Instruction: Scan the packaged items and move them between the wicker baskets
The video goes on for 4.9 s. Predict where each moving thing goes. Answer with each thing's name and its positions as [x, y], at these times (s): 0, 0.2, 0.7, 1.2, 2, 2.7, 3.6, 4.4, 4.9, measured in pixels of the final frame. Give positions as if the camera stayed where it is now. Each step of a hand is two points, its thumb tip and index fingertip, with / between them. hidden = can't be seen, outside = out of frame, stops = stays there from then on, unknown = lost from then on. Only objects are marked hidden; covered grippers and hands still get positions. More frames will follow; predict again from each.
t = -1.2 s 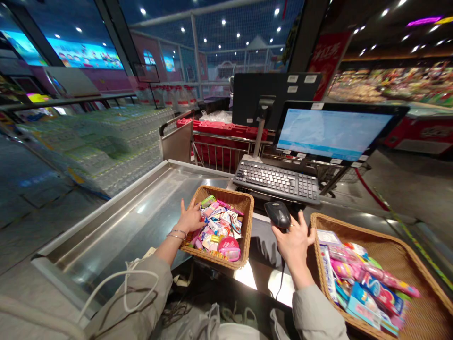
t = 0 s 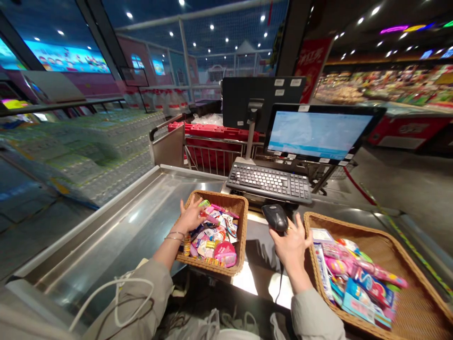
black handheld barcode scanner: [275, 218] [274, 217] [277, 218] [280, 218] [274, 220] [267, 221] stops
pink candy tube with green end: hidden hidden [211, 209] [212, 209] [227, 210] [242, 204] [244, 204] stops
left hand: [206, 217]/[206, 215] [203, 220]/[202, 219] [210, 224]/[212, 221] [209, 222]/[212, 221] [223, 212]/[224, 211] [238, 207]/[239, 207] [239, 205]/[240, 206] unknown
right hand: [273, 226]/[274, 223] [271, 225]/[274, 221] [275, 225]/[277, 222] [278, 226]/[280, 222] [273, 229]/[274, 223] [268, 232]/[268, 229] [269, 235]/[268, 232] [270, 233]/[268, 228] [271, 235]/[268, 227]

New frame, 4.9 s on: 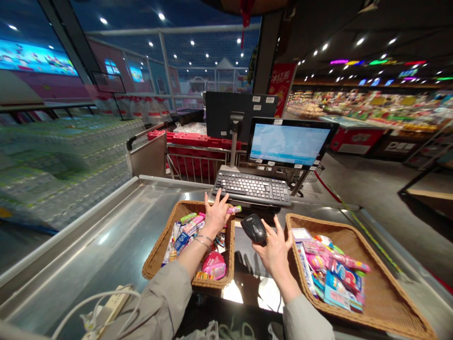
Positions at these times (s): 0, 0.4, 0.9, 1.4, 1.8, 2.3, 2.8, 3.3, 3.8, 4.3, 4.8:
black handheld barcode scanner: [254, 229] [255, 229] [256, 230] [268, 231] [285, 235] [305, 243] [335, 258] [367, 275] [374, 277] [339, 248] [302, 229]
pink candy tube with green end: [233, 210] [233, 210] [235, 210] [246, 210] [260, 211] [277, 216] [295, 225] [313, 234] hidden hidden hidden
left hand: [228, 212]/[230, 211] [229, 212]/[230, 211] [231, 212]/[232, 211] [242, 211]/[242, 211] [256, 213]/[256, 212] [273, 215]/[272, 215] [291, 221]/[289, 222] [307, 234]/[308, 235] [305, 233]/[320, 226] [282, 224]/[288, 213] [249, 217]/[253, 206]
right hand: [258, 240]/[255, 232] [257, 240]/[255, 231] [259, 240]/[257, 233] [272, 243]/[269, 239] [286, 247]/[285, 245] [305, 255]/[304, 250] [332, 264]/[333, 262] [359, 278]/[364, 275] [364, 281]/[369, 279] [332, 253]/[337, 254] [298, 235]/[299, 235]

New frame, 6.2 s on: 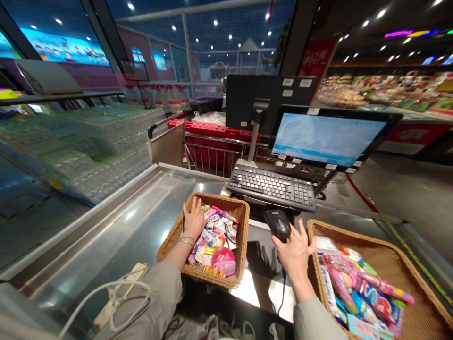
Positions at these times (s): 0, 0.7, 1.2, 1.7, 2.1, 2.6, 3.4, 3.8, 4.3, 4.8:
pink candy tube with yellow band: [209, 213] [209, 213] [211, 215] [223, 208] [238, 206] [250, 205] [255, 206] stops
left hand: [206, 218]/[205, 211] [208, 222]/[201, 217] [208, 217]/[206, 212] [216, 213]/[216, 206] [231, 211]/[231, 203] [243, 211]/[242, 202] [249, 211]/[247, 203] stops
right hand: [276, 233]/[277, 227] [280, 232]/[282, 229] [280, 233]/[282, 230] [277, 234]/[279, 230] [281, 238]/[281, 231] [281, 240]/[281, 237] [278, 244]/[276, 237] [278, 245]/[275, 236] [279, 246]/[276, 239] [279, 247]/[275, 240]

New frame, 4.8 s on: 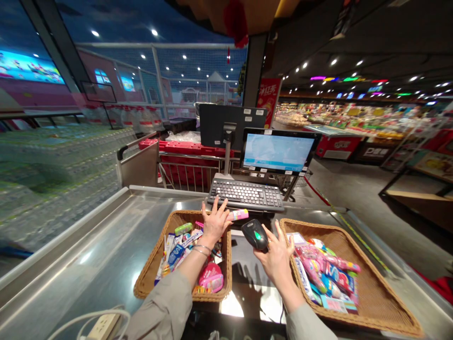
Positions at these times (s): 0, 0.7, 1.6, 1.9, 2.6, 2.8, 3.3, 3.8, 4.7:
black handheld barcode scanner: [256, 235] [261, 235] [285, 242] [301, 248] [344, 270] [359, 279] [384, 298] [377, 288] [273, 233]
pink candy tube with yellow band: [238, 214] [242, 215] [262, 219] [275, 223] [301, 239] [309, 246] [327, 259] [323, 255] hidden
left hand: [231, 220]/[231, 212] [235, 220]/[235, 212] [253, 223]/[255, 213] [264, 225]/[266, 217] [292, 237]/[294, 234] [301, 244]/[303, 240] [318, 258]/[323, 255] [320, 257]/[325, 244] [227, 230]/[227, 217]
right hand: [259, 247]/[255, 242] [265, 247]/[262, 243] [285, 252]/[285, 250] [298, 257]/[299, 252] [339, 275]/[344, 272] [352, 282]/[356, 278] [374, 300]/[379, 299] [366, 291]/[371, 291] [271, 239]/[273, 234]

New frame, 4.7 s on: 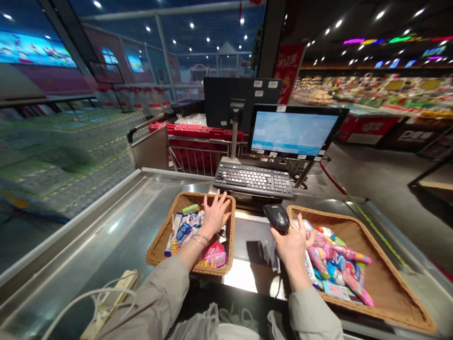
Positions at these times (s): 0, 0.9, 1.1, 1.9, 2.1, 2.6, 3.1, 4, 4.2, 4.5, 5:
black handheld barcode scanner: [277, 218] [262, 216] [265, 217] [260, 217] [261, 217] [262, 218] [262, 217] [259, 216] [262, 217] [263, 218] [260, 218]
left hand: [230, 213]/[231, 201] [204, 222]/[205, 216] [204, 223]/[205, 215] [211, 217]/[208, 209] [203, 222]/[199, 214] [208, 223]/[209, 215] [220, 229]/[221, 233] [204, 223]/[203, 219] [204, 221]/[200, 220] stops
right hand: [274, 225]/[277, 219] [259, 222]/[262, 220] [263, 223]/[265, 221] [258, 225]/[260, 221] [259, 224]/[261, 221] [260, 225]/[262, 222] [261, 224]/[263, 221] [257, 223]/[260, 219] [261, 225]/[263, 220] [262, 225]/[264, 220] [258, 226]/[260, 220]

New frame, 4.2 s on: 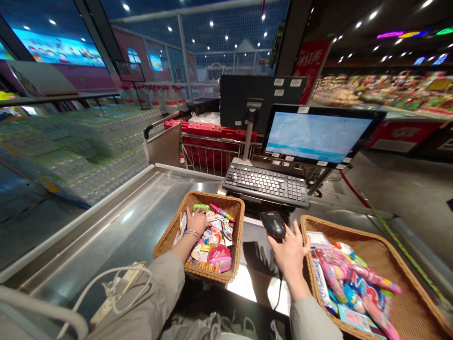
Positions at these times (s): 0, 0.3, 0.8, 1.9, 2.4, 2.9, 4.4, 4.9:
black handheld barcode scanner: [273, 225] [275, 226] [271, 226] [271, 226] [272, 227] [270, 228] [321, 246] [364, 263]
white candy stick pack with blue end: [213, 217] [213, 218] [213, 219] [249, 205] [256, 205] [257, 205] [299, 217] [319, 228]
left hand: [212, 221]/[208, 220] [211, 220]/[205, 221] [209, 220]/[205, 220] [238, 209]/[236, 206] [245, 209]/[243, 205] [245, 209]/[244, 204] [282, 216]/[282, 211] [301, 222]/[302, 218]
right hand: [272, 233]/[274, 228] [272, 234]/[275, 228] [269, 234]/[271, 227] [272, 237]/[272, 235] [273, 238]/[272, 232] [272, 239]/[271, 232] [317, 254]/[318, 250] [355, 266]/[363, 265]

